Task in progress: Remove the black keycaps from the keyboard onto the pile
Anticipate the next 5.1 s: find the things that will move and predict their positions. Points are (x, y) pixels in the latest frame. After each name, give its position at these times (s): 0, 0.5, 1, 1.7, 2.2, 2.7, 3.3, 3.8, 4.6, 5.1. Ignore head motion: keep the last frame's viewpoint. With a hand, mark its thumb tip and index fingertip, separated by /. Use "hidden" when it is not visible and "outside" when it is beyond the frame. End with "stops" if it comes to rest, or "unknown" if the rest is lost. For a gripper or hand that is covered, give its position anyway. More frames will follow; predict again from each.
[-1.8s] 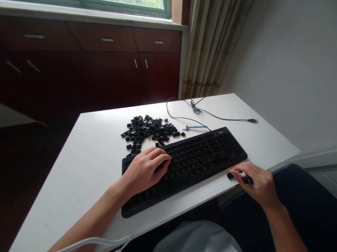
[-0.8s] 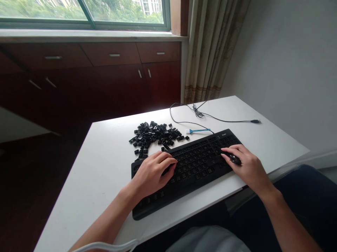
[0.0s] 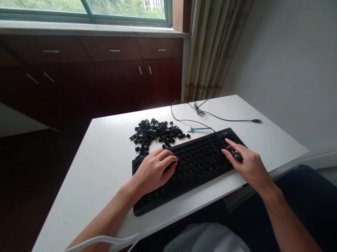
black screwdriver: (235, 154) (231, 153) (233, 155) (231, 160) (254, 146) (249, 135) (248, 137) (230, 153) (231, 160) (233, 159)
black keycap: (224, 146) (221, 144) (219, 146) (217, 151) (218, 151) (218, 151) (218, 151) (216, 149) stops
right hand: (225, 153)/(226, 140) (223, 150)/(222, 140) (223, 152)/(222, 146) (222, 157)/(220, 152) (239, 138)/(244, 152) (231, 122)/(242, 142) (233, 125)/(244, 145) (219, 151)/(219, 146) (222, 155)/(220, 148) (222, 154)/(221, 148)

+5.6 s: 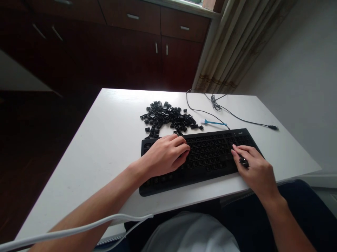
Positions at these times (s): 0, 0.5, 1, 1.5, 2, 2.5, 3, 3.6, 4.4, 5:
black screwdriver: (243, 162) (246, 162) (254, 160) (248, 161) (244, 160) (243, 160) (245, 157) (243, 159) (242, 156) (245, 155)
black keycap: (232, 147) (233, 148) (240, 149) (235, 147) (232, 148) (231, 149) (232, 148) (231, 147) (234, 147) (238, 146)
right hand: (234, 154)/(233, 146) (237, 154)/(235, 147) (243, 153)/(242, 148) (237, 154)/(237, 151) (234, 154)/(235, 151) (233, 153)/(233, 149) (234, 152)/(235, 145) (233, 152)/(232, 147) (235, 150)/(235, 148) (236, 149)/(236, 146)

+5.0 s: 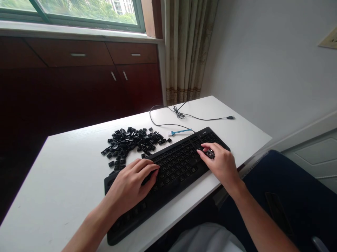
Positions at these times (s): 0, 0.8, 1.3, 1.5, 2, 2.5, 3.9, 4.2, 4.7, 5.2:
black screwdriver: (210, 153) (210, 154) (210, 154) (210, 154) (212, 155) (234, 145) (228, 145) (228, 145) (224, 149) (212, 157)
black keycap: (200, 148) (200, 147) (200, 148) (201, 148) (201, 150) (220, 137) (218, 139) (218, 139) (212, 142) (196, 148)
left hand: (154, 173)/(160, 169) (154, 174)/(160, 170) (154, 174)/(160, 170) (153, 173)/(158, 168) (91, 146)/(94, 143) (100, 147)/(103, 144) (106, 148)/(107, 144) stops
right hand: (201, 151)/(201, 147) (202, 151)/(202, 147) (202, 153)/(202, 146) (203, 153)/(202, 146) (203, 154)/(202, 147) (224, 140)/(226, 137) (221, 141)/(219, 138) (221, 142)/(219, 138) (216, 147)/(213, 140) (204, 154)/(200, 150)

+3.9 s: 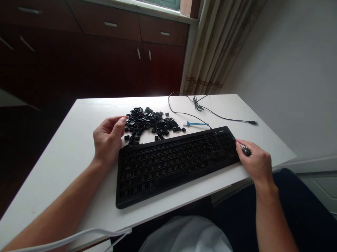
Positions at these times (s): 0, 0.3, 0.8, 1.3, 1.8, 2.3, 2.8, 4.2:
black screwdriver: (245, 150) (246, 150) (242, 153) (226, 157) (217, 150) (219, 149) (223, 150) (257, 160)
black keycap: (235, 141) (235, 141) (229, 142) (211, 144) (202, 141) (202, 141) hidden hidden
right hand: (238, 144)/(236, 140) (238, 145)/(237, 140) (231, 148)/(231, 140) (217, 153)/(215, 147) (210, 147)/(205, 137) (212, 146)/(205, 141) (215, 149)/(207, 140) (244, 153)/(244, 151)

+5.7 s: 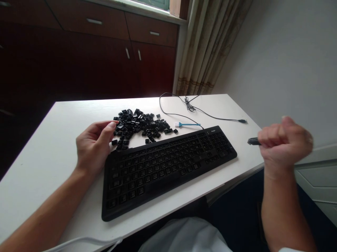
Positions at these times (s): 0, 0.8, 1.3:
black screwdriver: (258, 141) (246, 147) (241, 149)
right hand: (268, 123)/(274, 143) (233, 143)/(235, 143) (228, 146)/(231, 148)

